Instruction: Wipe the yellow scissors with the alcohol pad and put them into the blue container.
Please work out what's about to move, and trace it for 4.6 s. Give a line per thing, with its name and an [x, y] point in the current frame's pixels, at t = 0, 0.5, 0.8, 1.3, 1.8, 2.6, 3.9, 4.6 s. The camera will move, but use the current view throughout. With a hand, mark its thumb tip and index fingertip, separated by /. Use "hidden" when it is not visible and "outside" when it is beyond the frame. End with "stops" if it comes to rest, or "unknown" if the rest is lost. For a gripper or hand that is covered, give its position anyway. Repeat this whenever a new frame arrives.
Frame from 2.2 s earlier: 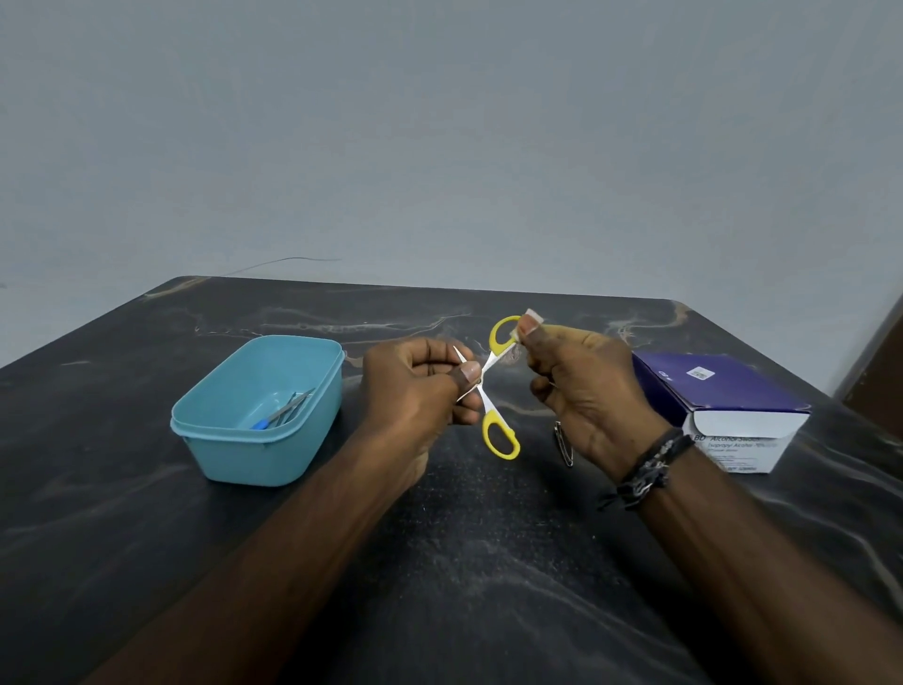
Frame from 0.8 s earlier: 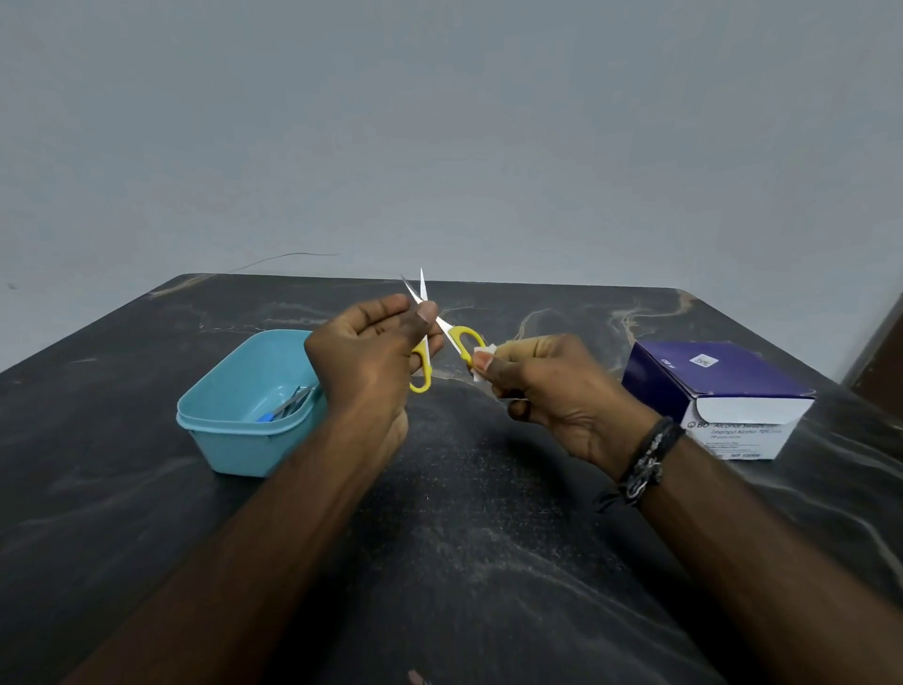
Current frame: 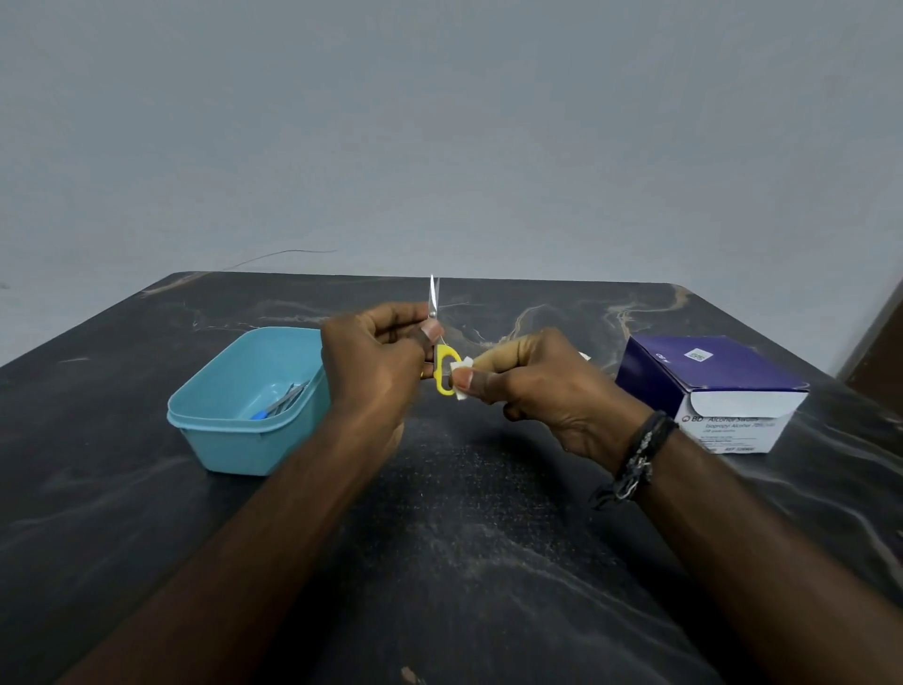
yellow-handled scissors: [439, 336] [453, 350] [457, 356] [459, 353] [480, 336] [487, 343] [496, 360] [487, 356]
white alcohol pad: [461, 374] [463, 364] [465, 364] [469, 356] [488, 334] [495, 320] [506, 301] [489, 317]
left hand: [431, 327]/[430, 311] [447, 338]/[451, 328] [451, 342]/[460, 334] [445, 333]/[464, 326] [482, 363]/[481, 355] [494, 369]/[492, 365] [509, 391]/[511, 376] [502, 383]/[498, 374]
right hand: [449, 377]/[453, 386] [452, 371]/[456, 381] [455, 369]/[459, 384] [459, 360]/[464, 382] [480, 332]/[480, 352] [489, 315]/[480, 333] [502, 298]/[495, 310] [483, 316]/[482, 334]

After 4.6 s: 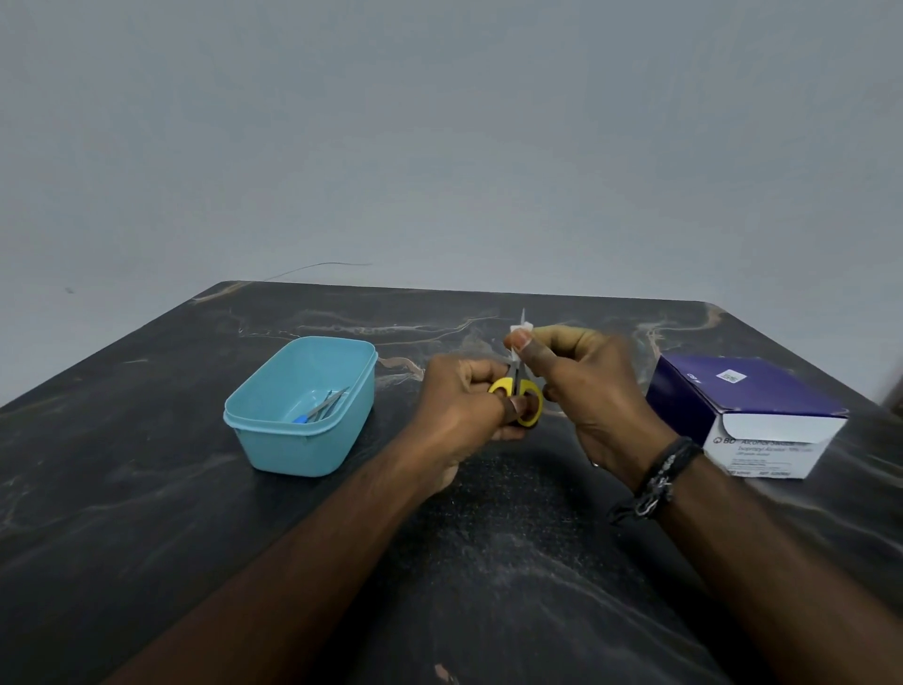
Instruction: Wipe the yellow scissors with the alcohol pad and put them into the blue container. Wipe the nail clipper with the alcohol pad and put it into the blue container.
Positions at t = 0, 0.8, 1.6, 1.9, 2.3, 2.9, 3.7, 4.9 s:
yellow-handled scissors: [518, 370] [437, 243] hidden hidden hidden hidden hidden hidden
white alcohol pad: [521, 333] [579, 301] [591, 303] [595, 303] [601, 304] [579, 311] [521, 359] [514, 384]
metal nail clipper: [593, 460] [593, 460] [593, 460] [593, 460] [564, 419] [526, 363] [515, 363] [506, 383]
left hand: [533, 397]/[529, 389] [444, 261]/[432, 244] [328, 374]/[294, 394] [488, 325]/[482, 328] [608, 435]/[597, 423] [522, 362]/[518, 372] [514, 375]/[507, 372] [505, 374]/[507, 375]
right hand: [516, 332]/[513, 349] [573, 300]/[565, 316] [585, 295]/[581, 314] [605, 288]/[595, 312] [618, 285]/[602, 308] [592, 293]/[577, 318] [524, 353]/[516, 362] [504, 383]/[506, 403]

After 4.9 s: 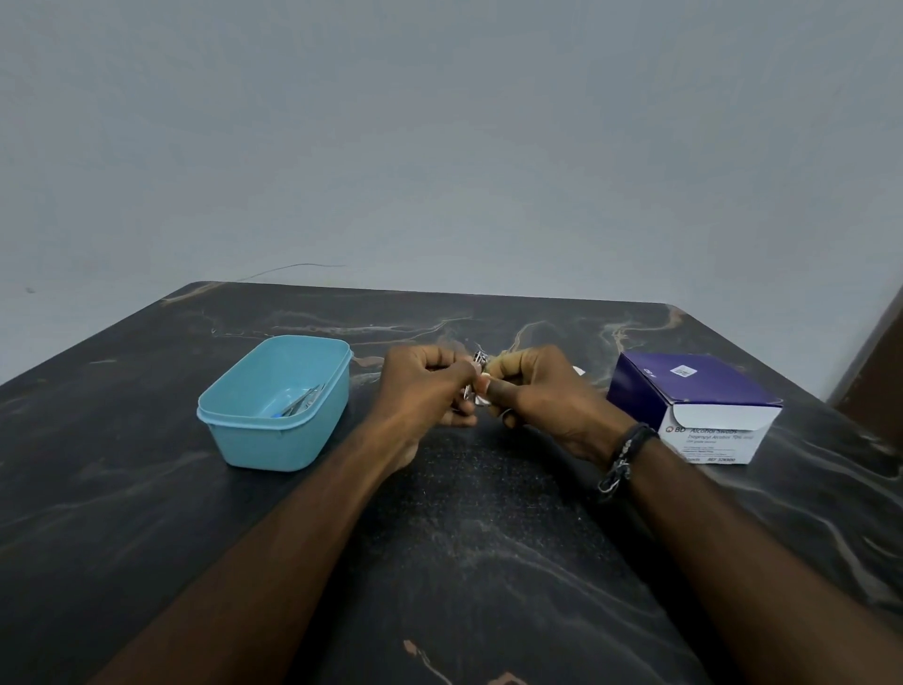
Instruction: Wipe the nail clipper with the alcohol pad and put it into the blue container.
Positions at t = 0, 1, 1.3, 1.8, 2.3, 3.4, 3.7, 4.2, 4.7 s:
white alcohol pad: [484, 380] [514, 370] [520, 352] [501, 377] [497, 385] [492, 351] [499, 348] [509, 339] [508, 340]
metal nail clipper: [476, 379] [482, 407] [457, 370] [469, 383] [466, 389] [477, 381] [486, 370] [496, 370] [491, 379]
left hand: [475, 370]/[477, 372] [481, 406]/[485, 415] [457, 366]/[462, 369] [474, 382]/[476, 370] [474, 376]/[472, 379] [483, 380]/[485, 359] [487, 377]/[483, 346] [498, 381]/[480, 344] [495, 387]/[481, 357]
right hand: [474, 379]/[476, 398] [497, 367]/[507, 391] [508, 347]/[510, 358] [494, 364]/[486, 369] [485, 379]/[473, 366] [494, 357]/[494, 348] [489, 358]/[486, 360] [496, 344]/[497, 356] [496, 344]/[498, 356]

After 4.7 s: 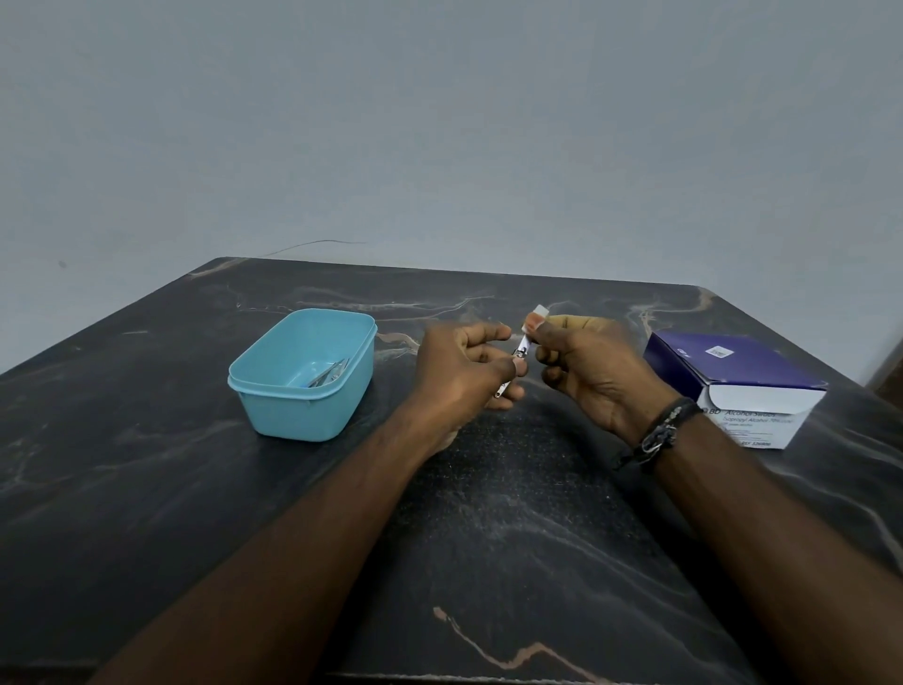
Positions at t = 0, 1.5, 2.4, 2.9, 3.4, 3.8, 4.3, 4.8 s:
white alcohol pad: [536, 316] [518, 328] [500, 349] [523, 326] [514, 333] [521, 325] stops
metal nail clipper: [518, 356] [502, 358] [486, 317] [487, 313] [509, 331] [513, 349] stops
left hand: [522, 365]/[508, 334] [515, 358]/[504, 343] [487, 314]/[473, 305] [490, 334]/[483, 310] [509, 355]/[507, 322] [517, 367]/[513, 323] [520, 373]/[507, 324] [525, 369]/[500, 304]
right hand: [524, 321]/[525, 333] [507, 335]/[513, 348] [492, 359]/[496, 369] [523, 327]/[519, 339] [512, 332]/[506, 342] [514, 329]/[513, 343] stops

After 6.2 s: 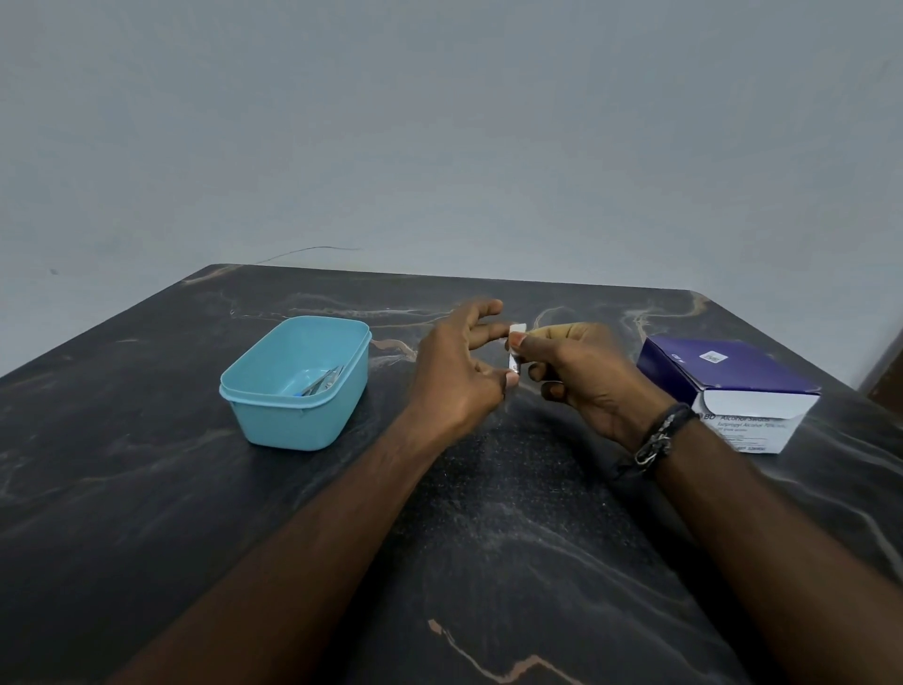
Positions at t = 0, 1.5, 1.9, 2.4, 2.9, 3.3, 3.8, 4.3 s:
white alcohol pad: [518, 333] [517, 324] [518, 323] [534, 317] [506, 349] [515, 323] [517, 316] [514, 323]
metal nail clipper: [514, 360] [511, 327] [515, 344] [517, 337] [477, 322] [495, 327] [499, 327] [503, 343]
left hand: [516, 382]/[496, 302] [514, 354]/[515, 361] [519, 363]/[518, 375] [512, 353]/[506, 355] [477, 318]/[469, 318] [496, 329]/[481, 326] [497, 337]/[483, 328] [507, 347]/[496, 336]
right hand: [509, 341]/[508, 353] [513, 333]/[505, 340] [514, 330]/[509, 343] [528, 320]/[519, 328] [503, 352]/[500, 364] [515, 322]/[506, 332] stops

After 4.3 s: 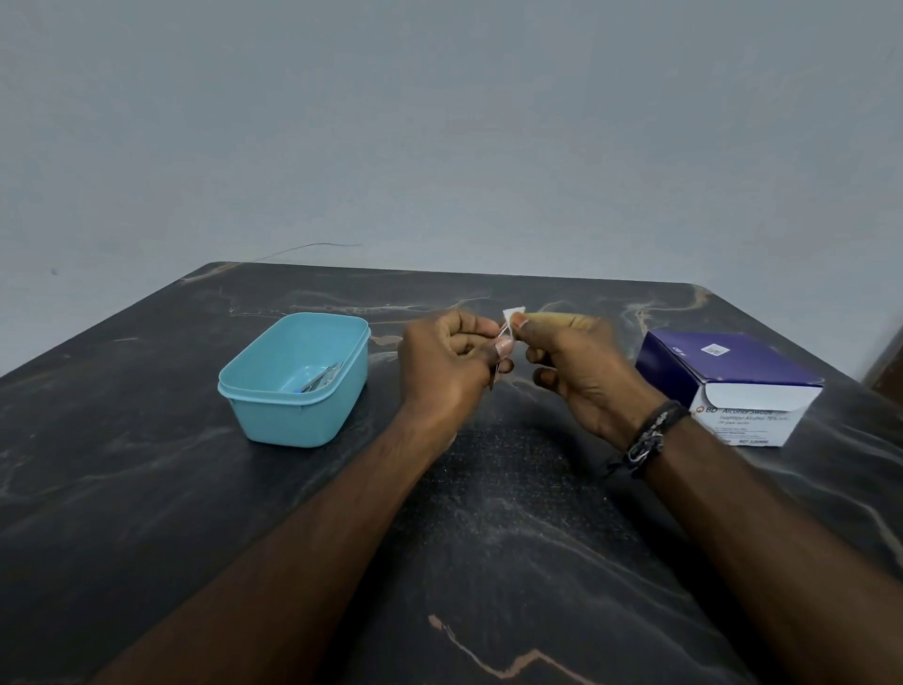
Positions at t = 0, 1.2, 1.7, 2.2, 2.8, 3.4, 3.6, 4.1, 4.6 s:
white alcohol pad: [514, 318] [520, 309] [513, 315] [513, 322] [506, 330] [473, 361] [494, 339] stops
metal nail clipper: [502, 338] [505, 342] [497, 335] [506, 348] [482, 356] [455, 337] [463, 342] [479, 341] [484, 342]
left hand: [507, 342]/[495, 331] [502, 348]/[496, 338] [485, 338]/[484, 328] [516, 370]/[507, 328] [493, 339]/[476, 324] [459, 327]/[450, 307] [473, 330]/[462, 308] [491, 325]/[474, 318] [490, 313]/[476, 309]
right hand: [512, 319]/[504, 326] [519, 309]/[515, 324] [514, 315]/[509, 326] [508, 320]/[508, 320] [502, 333]/[504, 344] [479, 359]/[477, 375] [500, 335]/[492, 350] [487, 340]/[483, 356] [488, 339]/[477, 355]

